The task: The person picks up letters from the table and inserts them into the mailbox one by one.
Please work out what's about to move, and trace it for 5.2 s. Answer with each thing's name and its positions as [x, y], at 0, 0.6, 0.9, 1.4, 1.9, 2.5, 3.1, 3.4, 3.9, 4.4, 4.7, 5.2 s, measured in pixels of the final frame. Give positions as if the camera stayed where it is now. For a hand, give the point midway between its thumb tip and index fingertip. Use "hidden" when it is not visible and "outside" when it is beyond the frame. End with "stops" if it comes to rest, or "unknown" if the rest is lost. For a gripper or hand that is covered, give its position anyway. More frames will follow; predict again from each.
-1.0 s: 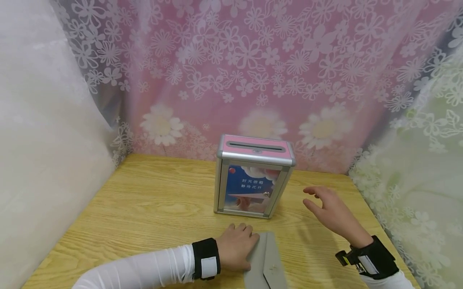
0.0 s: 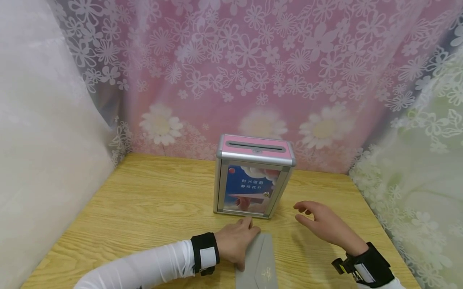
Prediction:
gray paper envelope: [257, 267] [260, 259] [262, 250] [263, 233] [269, 211] [272, 188] [269, 154] [269, 130] [275, 109] [271, 108] [267, 119] [267, 127]
left hand: [256, 250] [262, 230] [265, 216] [266, 200] [256, 180] [258, 186] [252, 154] [250, 129] [253, 110] [251, 109] [249, 121] [249, 139]
right hand: [297, 211] [282, 229] [279, 230] [280, 223] [286, 204] [292, 186] [290, 162] [290, 141] [294, 120] [289, 119] [286, 123] [293, 112]

